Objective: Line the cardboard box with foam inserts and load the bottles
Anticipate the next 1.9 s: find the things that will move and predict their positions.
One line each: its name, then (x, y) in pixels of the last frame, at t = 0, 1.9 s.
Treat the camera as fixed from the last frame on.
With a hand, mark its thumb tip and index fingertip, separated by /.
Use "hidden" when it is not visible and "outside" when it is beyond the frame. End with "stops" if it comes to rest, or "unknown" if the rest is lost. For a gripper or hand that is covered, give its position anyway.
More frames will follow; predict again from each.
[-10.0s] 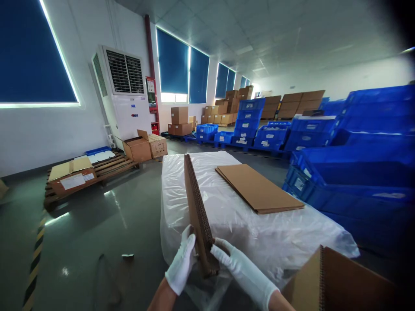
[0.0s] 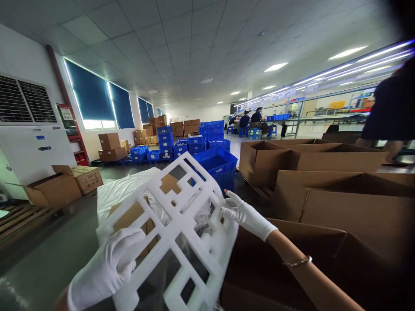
white foam insert with cutouts: (178, 229) (292, 249)
left hand: (126, 256)/(139, 236) (152, 287)/(155, 284)
right hand: (223, 206)/(224, 190) (272, 225)/(256, 210)

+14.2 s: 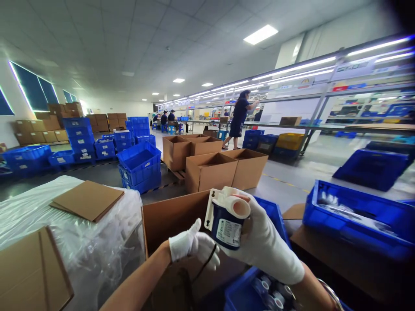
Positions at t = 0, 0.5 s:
dark blue and white bottle with label: (227, 219) (225, 198)
left hand: (200, 217)/(218, 243) (169, 266)/(180, 280)
right hand: (216, 227)/(228, 192) (224, 206)/(225, 182)

